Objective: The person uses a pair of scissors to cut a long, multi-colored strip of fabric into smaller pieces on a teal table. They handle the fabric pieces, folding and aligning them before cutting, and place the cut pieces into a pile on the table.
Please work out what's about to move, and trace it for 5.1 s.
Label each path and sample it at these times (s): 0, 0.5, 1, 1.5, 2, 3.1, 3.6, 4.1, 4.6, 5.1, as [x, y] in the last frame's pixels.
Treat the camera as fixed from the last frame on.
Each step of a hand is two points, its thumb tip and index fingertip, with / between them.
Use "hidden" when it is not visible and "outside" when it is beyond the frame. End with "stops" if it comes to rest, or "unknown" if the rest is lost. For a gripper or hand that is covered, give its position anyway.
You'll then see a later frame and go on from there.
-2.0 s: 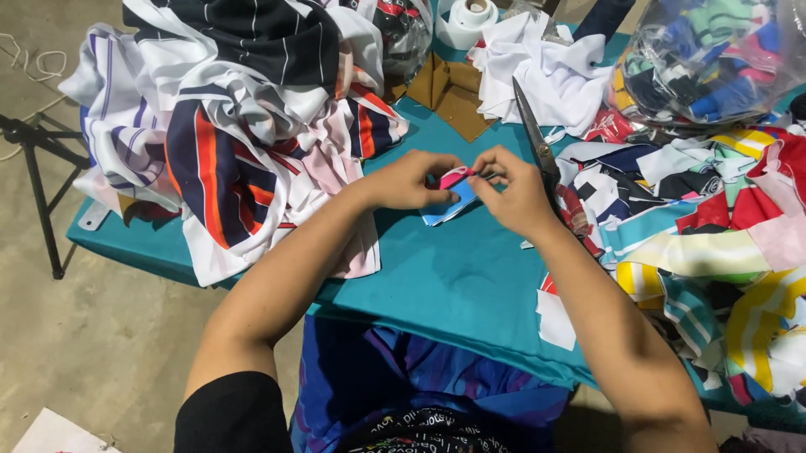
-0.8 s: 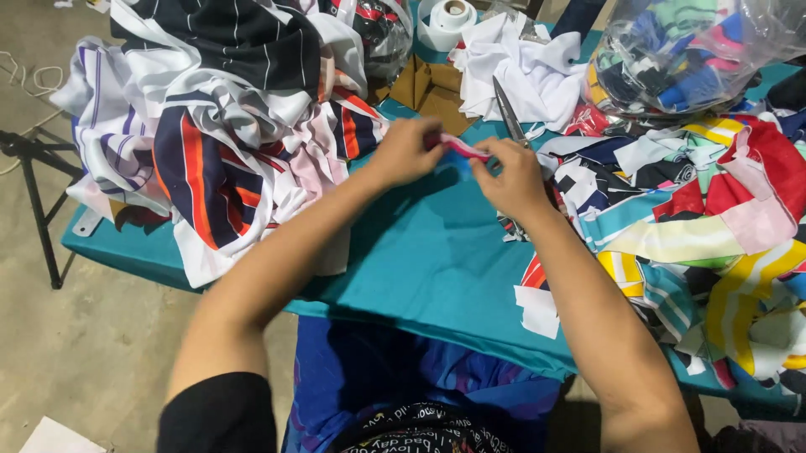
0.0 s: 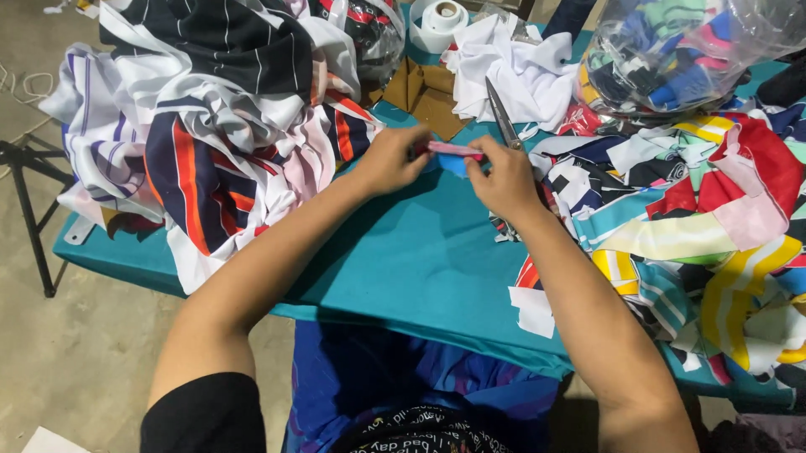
blue and pink fabric strip: [453, 156] [455, 150] [454, 152] [456, 152] [455, 173] [459, 171] [459, 164] [451, 162] [459, 160] [459, 169]
left hand: [430, 156]/[433, 144] [430, 146]/[429, 141] [433, 149]/[433, 145] [431, 150]/[433, 146] [448, 167]/[456, 166] [431, 151]/[439, 133] [443, 140]/[442, 177] [448, 151]/[442, 160] [458, 157]/[457, 126] [450, 149]/[451, 147]
right hand: [471, 160]/[469, 152] [480, 156]/[480, 150] [480, 158]/[479, 151] [483, 158]/[481, 150] [452, 179]/[452, 164] [455, 159]/[458, 159] [461, 154]/[455, 142] [456, 158]/[454, 154] [470, 154]/[455, 158] [457, 159]/[451, 156]

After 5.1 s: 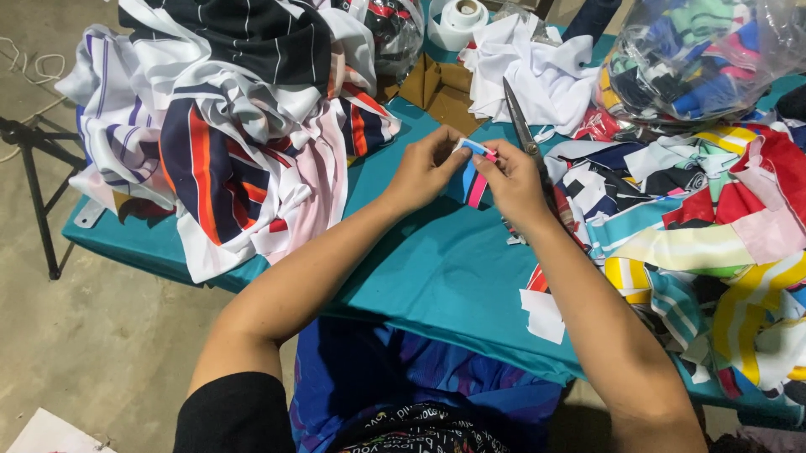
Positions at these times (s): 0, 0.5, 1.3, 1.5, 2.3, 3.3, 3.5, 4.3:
left hand: [468, 150]/[470, 148] [459, 157]/[463, 148] [463, 161]/[464, 146] [462, 156]/[467, 145] [466, 159]/[468, 148] [482, 168]/[490, 164] [465, 155]/[474, 146] [471, 158]/[469, 146]
right hand: [475, 160]/[469, 157] [483, 163]/[478, 146] [487, 164]/[468, 156] [479, 163]/[477, 145] [477, 165]/[476, 152] [484, 147]/[483, 135] [470, 159]/[477, 149] [477, 159]/[474, 148]

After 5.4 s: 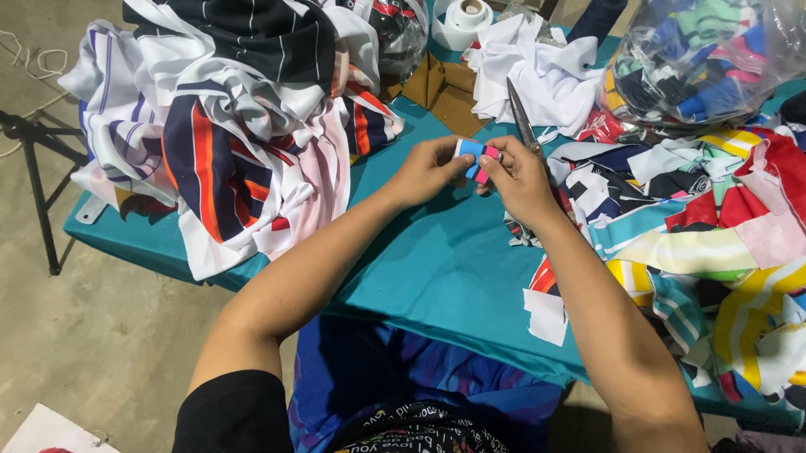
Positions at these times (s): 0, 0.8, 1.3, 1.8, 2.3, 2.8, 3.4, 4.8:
blue and pink fabric strip: [477, 157] [471, 151] [469, 154] [481, 166] [479, 180] [486, 177] [539, 133] hidden
left hand: [474, 154]/[480, 151] [471, 158]/[472, 136] [469, 142]/[457, 162] [493, 195]/[493, 119] [492, 193]/[500, 134] [489, 193]/[500, 148] [537, 139]/[541, 125] [582, 241]/[598, 223]
right hand: [480, 157]/[478, 150] [478, 159]/[472, 140] [469, 166]/[468, 155] [476, 166]/[475, 158] [471, 163]/[465, 162] [473, 172]/[478, 167] [533, 132]/[544, 122] [600, 187]/[609, 158]

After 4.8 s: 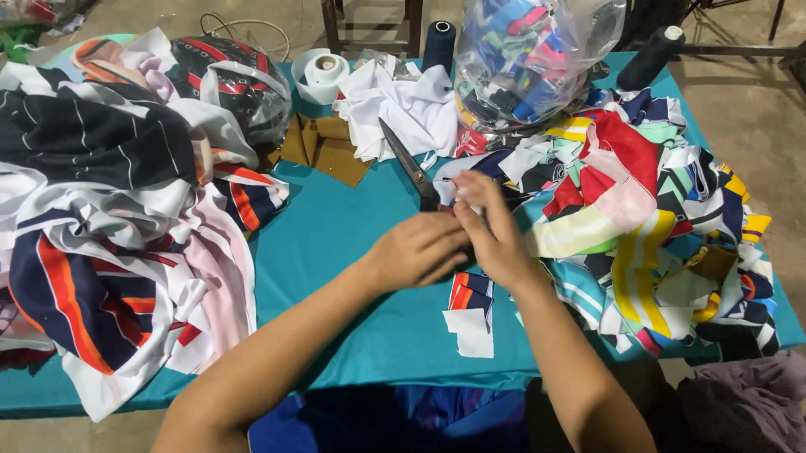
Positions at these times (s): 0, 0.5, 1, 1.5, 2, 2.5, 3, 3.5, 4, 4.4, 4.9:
white, navy and orange fabric strip: [470, 315] [470, 315] [470, 315] [474, 324] [490, 266] [401, 246] [371, 248] [370, 241] [371, 216] [351, 225] [359, 220]
left hand: [466, 256]/[475, 236] [466, 268]/[463, 256] [466, 263]/[458, 259] [500, 304]/[487, 281] [496, 267]/[488, 263] [400, 229]/[401, 234] [372, 213]/[364, 226] [347, 196]/[334, 213] [373, 229]/[375, 248] [331, 174]/[353, 201] [336, 183]/[345, 210]
right hand: [460, 206]/[463, 175] [455, 259]/[455, 224] [570, 269]/[607, 295] [546, 284]/[561, 262] [544, 282]/[558, 263] [538, 298]/[556, 247] [358, 247]/[349, 196] [359, 223]/[366, 224] [360, 155]/[364, 167] [381, 168]/[375, 172] [350, 239]/[349, 224]

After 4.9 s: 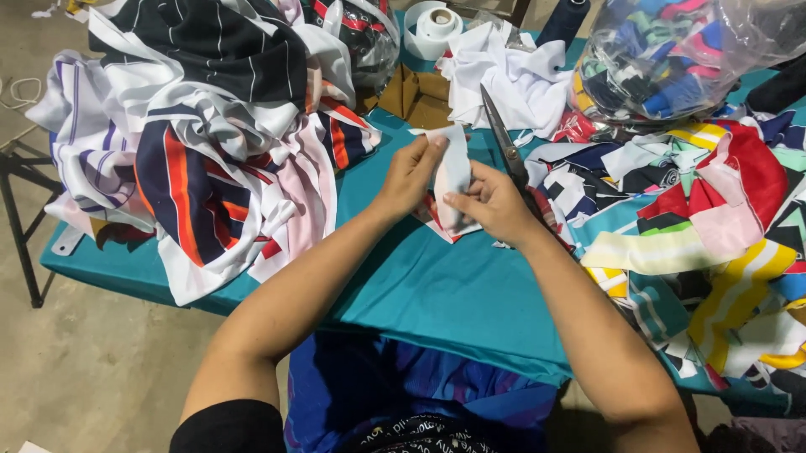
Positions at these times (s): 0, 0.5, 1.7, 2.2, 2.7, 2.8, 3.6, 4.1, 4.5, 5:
white, navy and orange fabric strip: [451, 182] [429, 170] [441, 160] [479, 182] [576, 150] [576, 154] [584, 137] [454, 121] [424, 143] [439, 109]
large metal scissors: [509, 150] [509, 150] [509, 150] [509, 150] [509, 150] [509, 150] [498, 130] [483, 131] [456, 133] [456, 133]
small clump of dark fabric trimmings: [513, 231] [513, 231] [513, 231] [513, 231] [513, 231] [513, 231] [530, 174] [500, 181] hidden hidden
left hand: [450, 139]/[448, 169] [388, 123]/[395, 119] [387, 118]/[372, 100] [454, 174]/[451, 181] [469, 183]/[470, 180] [480, 161]/[487, 148] [471, 121]/[491, 97] [393, 85]/[448, 148] [408, 88]/[434, 95] [387, 98]/[399, 78]
right hand: [442, 198]/[443, 184] [447, 213]/[439, 204] [459, 174]/[452, 178] [498, 145]/[494, 147] [663, 122]/[640, 132] [657, 120]/[633, 133] [619, 142]/[609, 147] [442, 94]/[428, 78] [422, 149]/[408, 140] [478, 110]/[454, 108]

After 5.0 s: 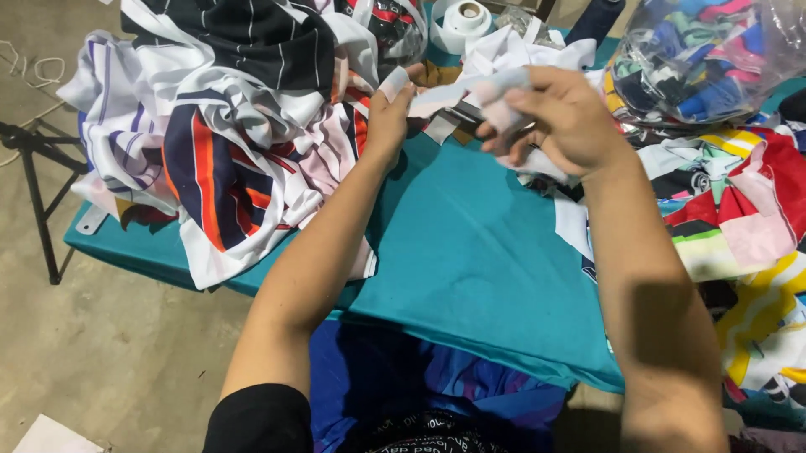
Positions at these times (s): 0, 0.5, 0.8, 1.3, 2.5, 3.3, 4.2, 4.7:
white, navy and orange fabric strip: [463, 98] [465, 154] [477, 168] [482, 166] [475, 140] [481, 135] [481, 161] [481, 158]
left hand: [409, 85]/[422, 65] [452, 100]/[464, 84] [473, 119]/[477, 124] [464, 144]/[447, 151] [444, 104]/[435, 136] [493, 152]/[514, 124] [468, 137]/[446, 70] [452, 113]/[475, 88]
right hand: [506, 100]/[481, 97] [485, 164]/[486, 175] [497, 167]/[490, 171] [487, 182]/[486, 186] [517, 144]/[511, 145] [479, 170]/[477, 150] [519, 196]/[516, 167] [500, 167]/[501, 141]

